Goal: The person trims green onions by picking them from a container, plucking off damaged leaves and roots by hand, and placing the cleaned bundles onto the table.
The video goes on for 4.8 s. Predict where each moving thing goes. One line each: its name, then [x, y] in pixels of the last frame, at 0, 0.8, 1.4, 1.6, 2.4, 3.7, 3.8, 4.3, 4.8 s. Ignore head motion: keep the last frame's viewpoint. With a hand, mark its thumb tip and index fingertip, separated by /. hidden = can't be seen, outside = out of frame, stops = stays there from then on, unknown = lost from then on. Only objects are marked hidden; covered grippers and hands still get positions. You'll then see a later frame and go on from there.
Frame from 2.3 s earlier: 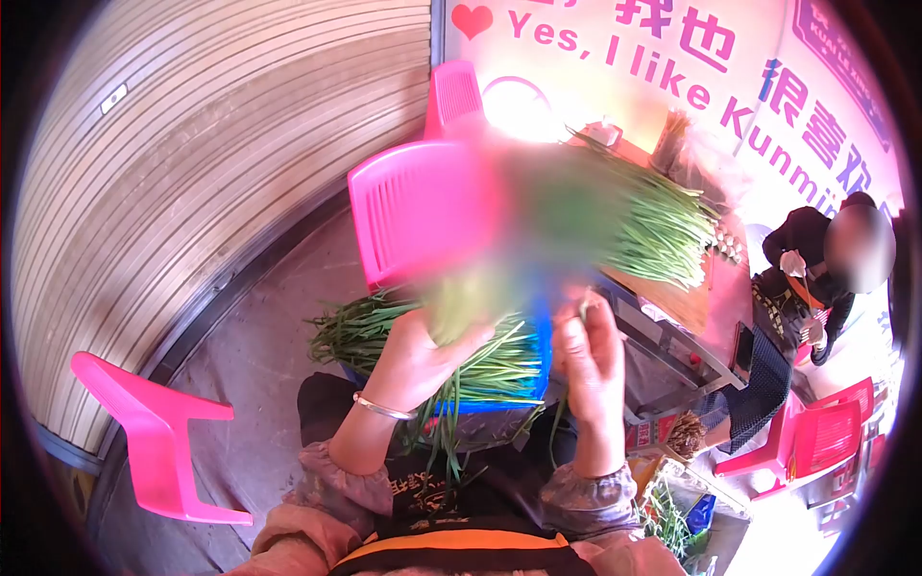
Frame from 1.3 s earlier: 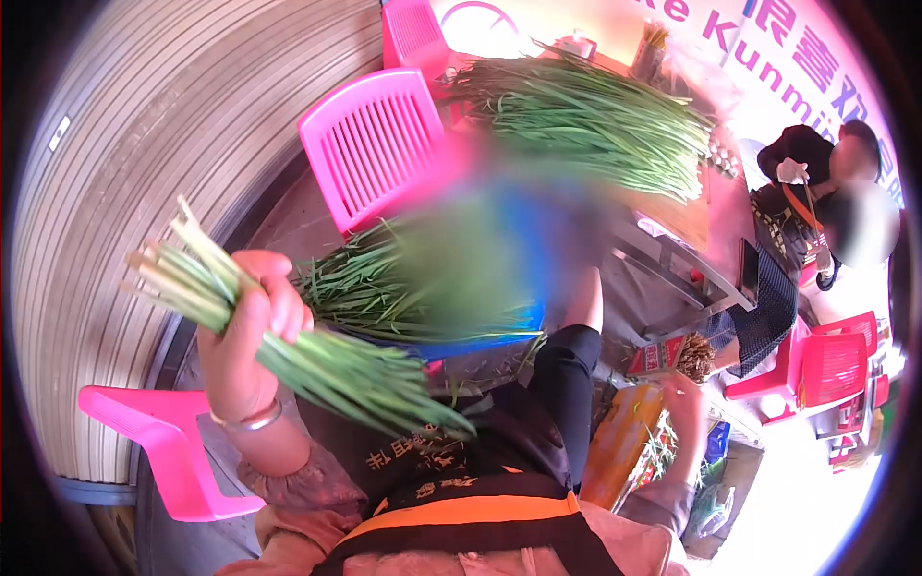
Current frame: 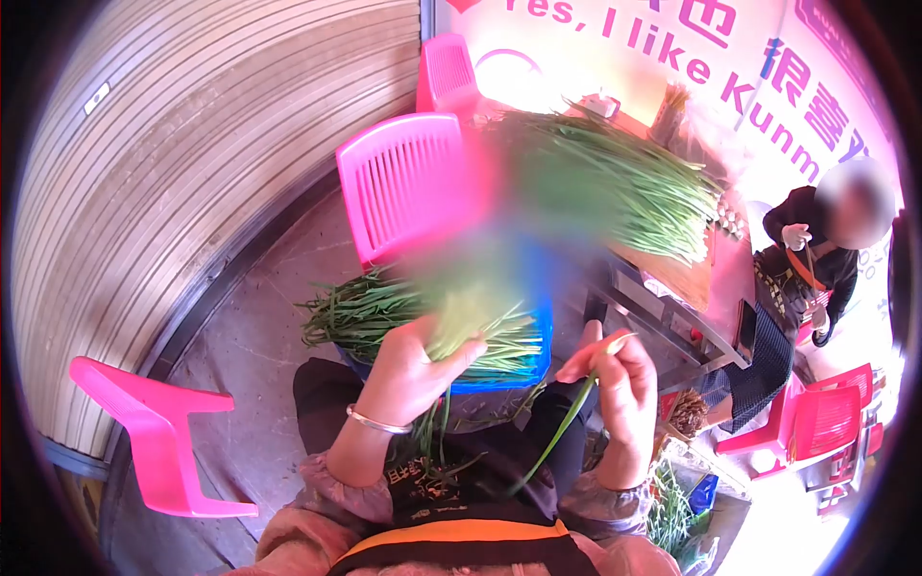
bundle of green onions: [454, 338] [378, 362] [343, 372] [340, 373] [458, 364] [448, 351] stops
single green onion stalk: hidden hidden hidden hidden [510, 359] [490, 368] [489, 368] hidden hidden
left hand: [480, 348]/[474, 341] [397, 352]/[412, 341] [361, 359]/[364, 345] [353, 354]/[355, 344] [487, 375]/[483, 364] [485, 357]/[477, 332] [485, 347]/[477, 328] [478, 341]/[467, 330] [479, 346]/[464, 336]
right hand: [600, 356]/[591, 362] [711, 386]/[708, 372] [523, 308]/[520, 307] [516, 295]/[513, 290] [534, 350]/[538, 334] [503, 323]/[510, 315] [504, 320]/[513, 312] [510, 329]/[504, 317] [494, 347]/[504, 338]

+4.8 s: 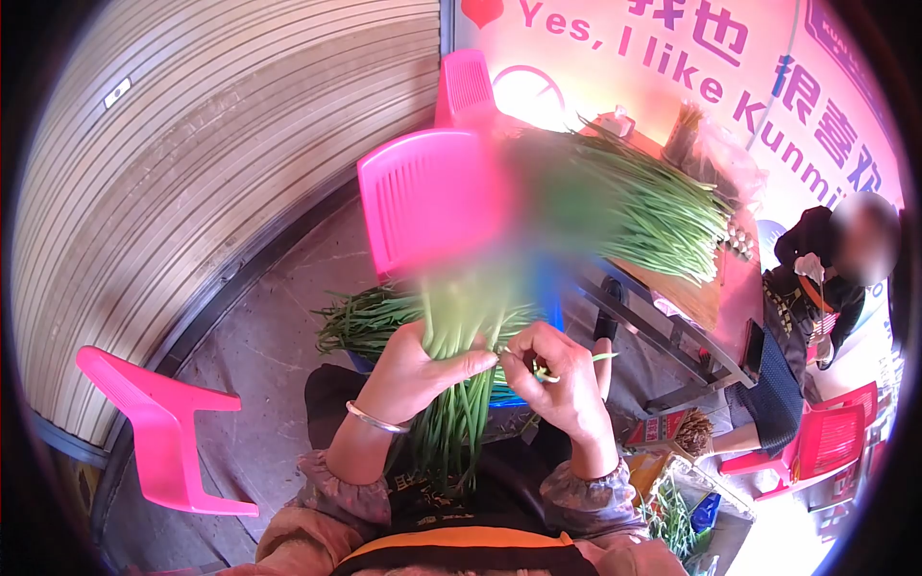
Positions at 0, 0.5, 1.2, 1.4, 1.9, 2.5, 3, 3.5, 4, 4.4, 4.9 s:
bundle of green onions: [461, 360] [461, 374] [462, 375] [463, 371] [421, 370] [452, 412] [456, 407] [462, 404] [507, 427] [516, 355] [588, 39]
left hand: [494, 358]/[480, 348] [498, 367]/[489, 357] [498, 366]/[489, 355] [493, 363]/[487, 352] [411, 345]/[413, 322] [446, 381]/[444, 364] [454, 383]/[452, 366] [465, 384]/[466, 367] [521, 424]/[528, 403] [455, 363]/[457, 315] [369, 321]/[377, 316]
right hand: [507, 360]/[518, 351] [511, 355]/[506, 349] [508, 366]/[502, 357] [512, 362]/[504, 354] [720, 448]/[737, 434] [673, 385]/[684, 364] [689, 394]/[695, 380] [679, 401]/[682, 402] [539, 446]/[502, 371] [474, 332]/[483, 335] [720, 54]/[712, 50]

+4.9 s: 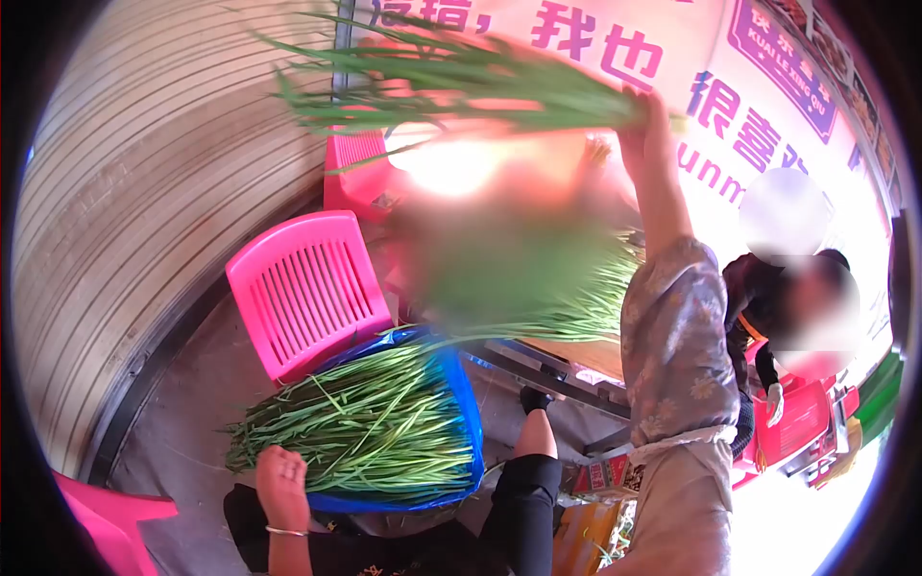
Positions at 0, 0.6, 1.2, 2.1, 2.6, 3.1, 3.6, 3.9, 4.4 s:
bundle of green onions: [483, 89] [528, 250] hidden hidden hidden hidden hidden hidden hidden
thick green onion stalk: hidden hidden hidden hidden [631, 333] [483, 549] [476, 568] stops
left hand: [268, 457]/[275, 449] [349, 481]/[353, 479] [348, 497]/[352, 496] [354, 502]/[360, 501] [345, 505]/[354, 501] [480, 535]/[475, 515] [468, 542]/[470, 531] [473, 541]/[474, 533] [475, 545]/[474, 539]
right hand: [651, 93]/[641, 89] [650, 226]/[642, 228] [659, 245]/[654, 256] [656, 260]/[653, 264] [707, 350]/[701, 339] [547, 448]/[521, 434] [508, 463]/[477, 457] [508, 466]/[479, 457] [505, 472]/[478, 463]

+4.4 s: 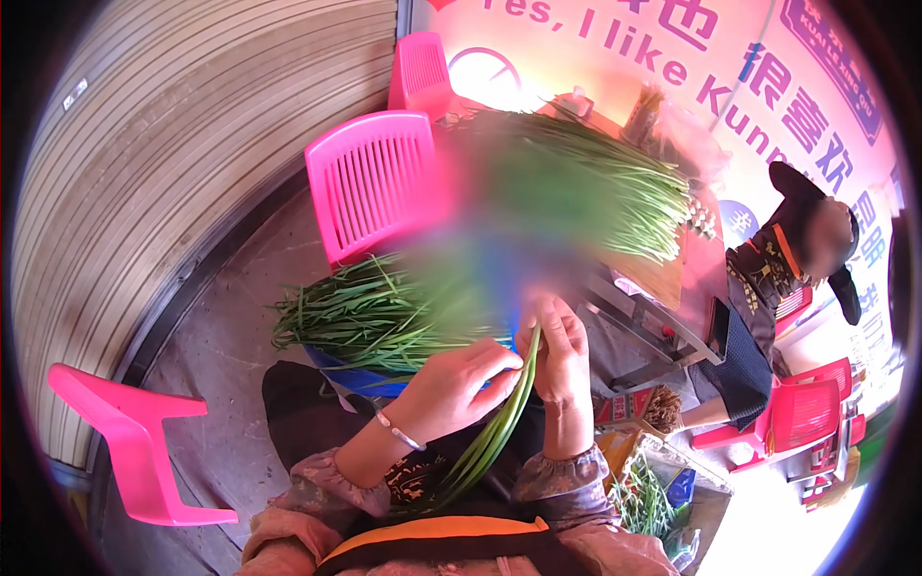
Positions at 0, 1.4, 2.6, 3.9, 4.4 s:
thick green onion stalk: [507, 410] [500, 417] [499, 415] [477, 387] hidden
left hand: [513, 380]/[514, 370] [510, 381]/[510, 372] [507, 375]/[503, 366] [489, 351]/[486, 348] [372, 310]/[388, 313]
right hand: [550, 303]/[527, 293] [544, 314]/[521, 295] [534, 305]/[517, 291] [515, 331]/[509, 321] [579, 190]/[576, 189]

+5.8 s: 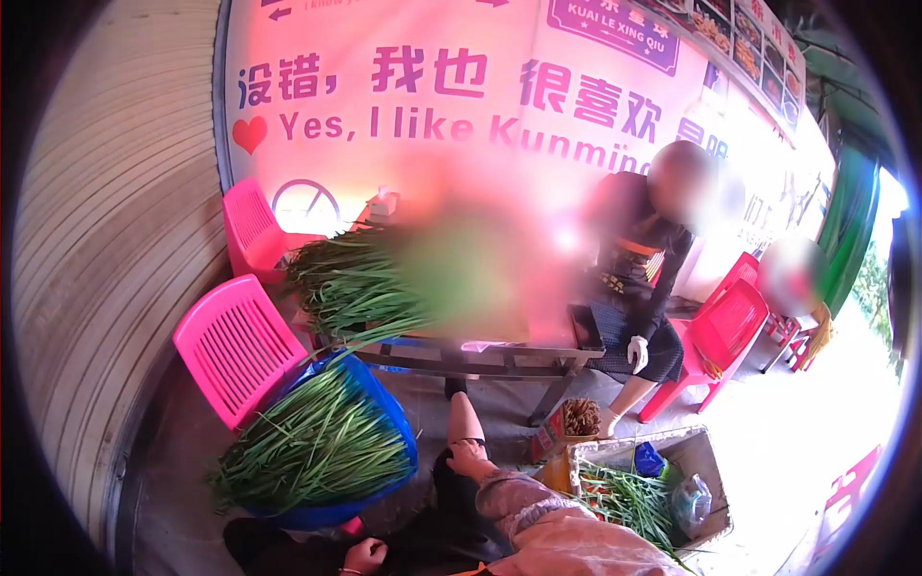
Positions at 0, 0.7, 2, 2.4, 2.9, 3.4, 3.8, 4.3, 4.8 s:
left hand: [385, 545]/[383, 543] [386, 546]/[383, 543] [260, 552]/[256, 555] [310, 570]/[306, 572] [361, 530]/[366, 529] [366, 529]/[366, 532] [364, 527]/[361, 536] [355, 526]/[361, 535] [348, 516]/[357, 529]
right hand: [451, 457]/[451, 449] [473, 515]/[473, 510] [380, 548]/[380, 547] [377, 551]/[377, 549] [361, 473]/[366, 470] [382, 456]/[377, 439] [399, 450]/[396, 435] [400, 446]/[403, 437] [377, 432]/[380, 429]

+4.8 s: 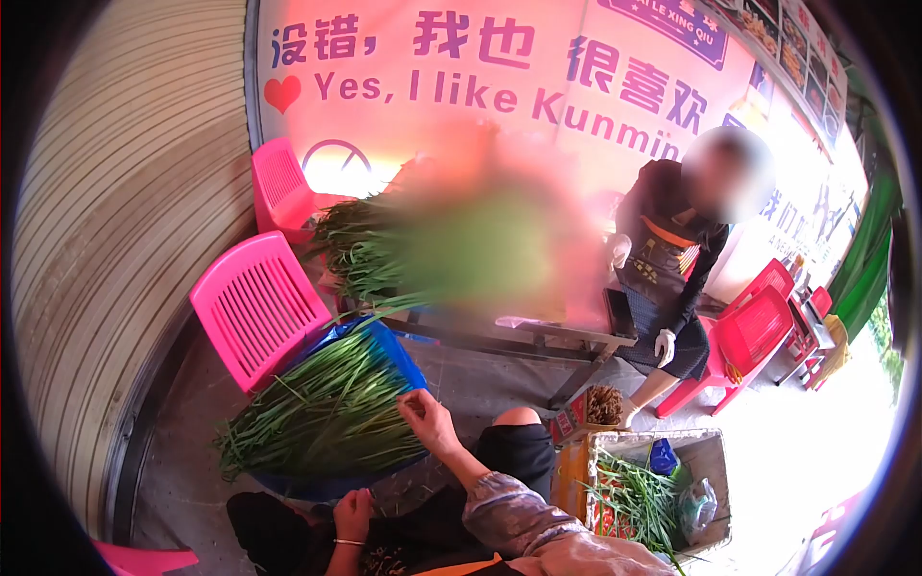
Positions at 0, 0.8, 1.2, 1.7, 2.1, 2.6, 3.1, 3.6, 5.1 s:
thin green onion stalk: [367, 420] [389, 462] [362, 458] [370, 476] [294, 464] [290, 475] [288, 477] [297, 466] [302, 478]
thin green onion leaf: hidden hidden [446, 439] [414, 455] [466, 433] hidden hidden hidden hidden
left hand: [360, 491]/[369, 505] [393, 452]/[384, 441] [367, 449]/[365, 445] [371, 458]/[392, 468] [280, 440]/[303, 446] [282, 448]/[295, 445] [287, 450]/[286, 437] [289, 433]/[307, 426] [293, 442]/[309, 445]
right hand: [401, 405]/[405, 402] [399, 410]/[401, 399] [430, 385]/[425, 391] [383, 440]/[385, 433] [564, 363]/[555, 352] [402, 363]/[398, 362] [362, 394]/[362, 390] [380, 376]/[374, 369] [630, 369]/[626, 370]

